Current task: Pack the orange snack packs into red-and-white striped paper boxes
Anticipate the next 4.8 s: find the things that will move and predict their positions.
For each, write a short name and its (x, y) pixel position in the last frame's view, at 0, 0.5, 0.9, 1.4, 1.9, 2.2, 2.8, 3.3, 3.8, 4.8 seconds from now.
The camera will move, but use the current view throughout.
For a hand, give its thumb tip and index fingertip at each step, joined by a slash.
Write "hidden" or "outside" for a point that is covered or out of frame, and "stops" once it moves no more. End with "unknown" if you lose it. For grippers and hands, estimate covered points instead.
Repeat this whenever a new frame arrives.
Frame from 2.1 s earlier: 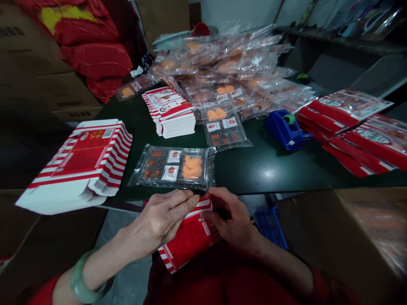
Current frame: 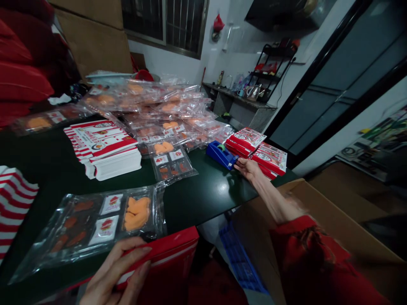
red-and-white striped paper box: (162, 271) (157, 296) (182, 258) (195, 258) (200, 256) (197, 257) (198, 254) (187, 256) (153, 264) outside
piece of clear tape: hidden (236, 174) (193, 247) (204, 259) (207, 263) (208, 259) (204, 252) hidden hidden hidden
left hand: (143, 261)/(147, 253) (134, 266)/(130, 262) (176, 262)/(173, 262) (193, 268)/(193, 265) (199, 271)/(198, 268) (196, 271)/(195, 268) (197, 271)/(197, 269) (182, 271)/(180, 274) (86, 251)/(80, 250) outside/(154, 292)
right hand: (238, 155)/(236, 156) (233, 163)/(231, 165) (197, 256)/(205, 268) (207, 256)/(215, 260) (207, 262)/(214, 255) (209, 265)/(214, 240) (202, 252)/(217, 239) (195, 249)/(202, 246) (202, 257)/(197, 254) outside

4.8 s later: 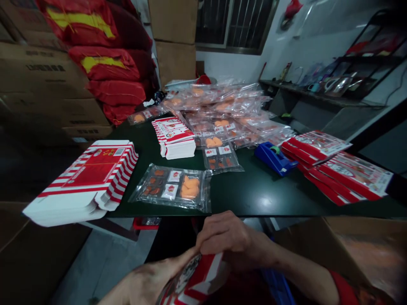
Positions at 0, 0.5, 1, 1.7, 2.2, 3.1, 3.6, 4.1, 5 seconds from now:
red-and-white striped paper box: (194, 278) (167, 274) (171, 288) (220, 272) (217, 257) (213, 229) (212, 229) (208, 232) (207, 225)
clear orange snack pack: (173, 186) (173, 186) (173, 186) (180, 202) (266, 206) (314, 258) (313, 244) (300, 255) (289, 251)
right hand: (207, 259)/(206, 274) (180, 230)/(181, 247) (197, 229)/(177, 209) (185, 231)/(169, 189) (262, 220)/(246, 181) (311, 280)/(281, 222) (303, 270)/(260, 221) (313, 282)/(264, 225) (288, 279)/(259, 223)

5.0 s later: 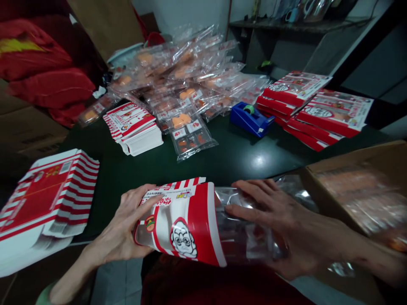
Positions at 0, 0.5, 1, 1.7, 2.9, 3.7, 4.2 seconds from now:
red-and-white striped paper box: (179, 222) (182, 204) (167, 199) (195, 215) (195, 235) (187, 236) (153, 257)
clear orange snack pack: (261, 227) (226, 190) (209, 165) (192, 223) hidden hidden (153, 234)
left hand: (156, 234)/(162, 197) (164, 227)/(165, 190) (157, 223)/(147, 192) (196, 237)/(166, 218) (184, 226)/(175, 202) (206, 253)/(157, 225) (168, 264)/(161, 224)
right hand: (264, 251)/(226, 208) (216, 222)/(197, 187) (225, 162)/(219, 155) (213, 201)/(197, 179) (186, 230)/(180, 244) (178, 219)/(174, 229) (157, 256)/(145, 269)

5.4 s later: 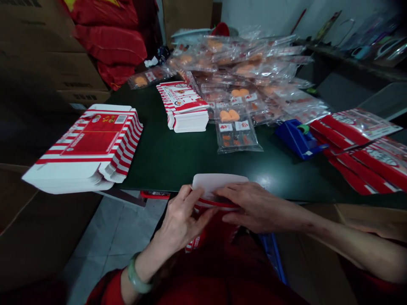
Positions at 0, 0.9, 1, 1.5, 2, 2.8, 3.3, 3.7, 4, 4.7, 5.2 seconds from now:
left hand: (211, 206)/(206, 192) (207, 202)/(199, 189) (206, 202)/(200, 190) (211, 194)/(201, 198) (193, 196)/(200, 189) (199, 198)/(210, 194) (195, 198)/(204, 188) (198, 201)/(209, 197) (207, 201)/(215, 197) (208, 215)/(219, 210) (204, 217)/(208, 212)
right hand: (222, 218)/(215, 205) (239, 206)/(232, 205) (239, 206)/(231, 205) (243, 210)/(230, 204) (237, 205)/(237, 188) (248, 198)/(242, 201) (234, 198)/(230, 190) (240, 196)/(239, 195) (247, 202)/(242, 199) (230, 226)/(226, 207) (229, 227)/(226, 212)

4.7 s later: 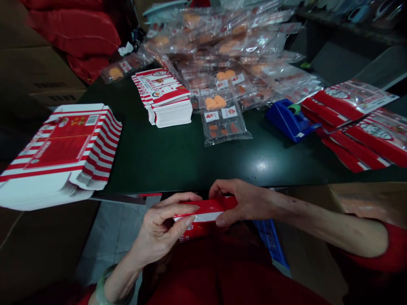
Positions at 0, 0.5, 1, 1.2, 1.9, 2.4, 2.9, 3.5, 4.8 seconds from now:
red-and-white striped paper box: (202, 216) (203, 220) (207, 220) (205, 230) (204, 218) (206, 219) (206, 217) (207, 218) (202, 217)
left hand: (192, 218)/(201, 211) (187, 219)/(191, 214) (202, 221)/(208, 210) (199, 233)/(206, 223) (194, 212)/(200, 202) (206, 207)/(210, 202) (204, 202)/(210, 196) (218, 201)/(212, 198) (216, 193)/(209, 201)
right hand: (215, 226)/(212, 205) (214, 227)/(212, 211) (219, 224)/(216, 215) (224, 250)/(215, 230) (220, 215)/(210, 203) (215, 218)/(208, 201) (219, 202)/(207, 201) (212, 207)/(209, 202) (212, 208)/(207, 192)

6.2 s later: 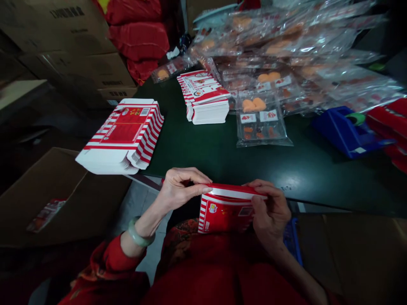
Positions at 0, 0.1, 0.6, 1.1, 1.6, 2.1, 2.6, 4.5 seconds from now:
red-and-white striped paper box: (228, 208) (226, 208) (228, 210) (230, 207) (230, 203) (223, 203) (231, 209) (244, 200)
left hand: (214, 189)/(211, 188) (214, 188)/(211, 188) (218, 187)/(214, 188) (223, 192)/(220, 189) (221, 190)/(219, 189) (214, 194)/(216, 191) (225, 200)/(230, 195) (229, 195)/(235, 194)
right hand: (254, 195)/(256, 193) (252, 195)/(255, 193) (249, 196)/(253, 196) (229, 193)/(214, 186) (234, 190)/(218, 190) (235, 200)/(222, 184) (245, 201)/(243, 202) (355, 142)/(349, 143)

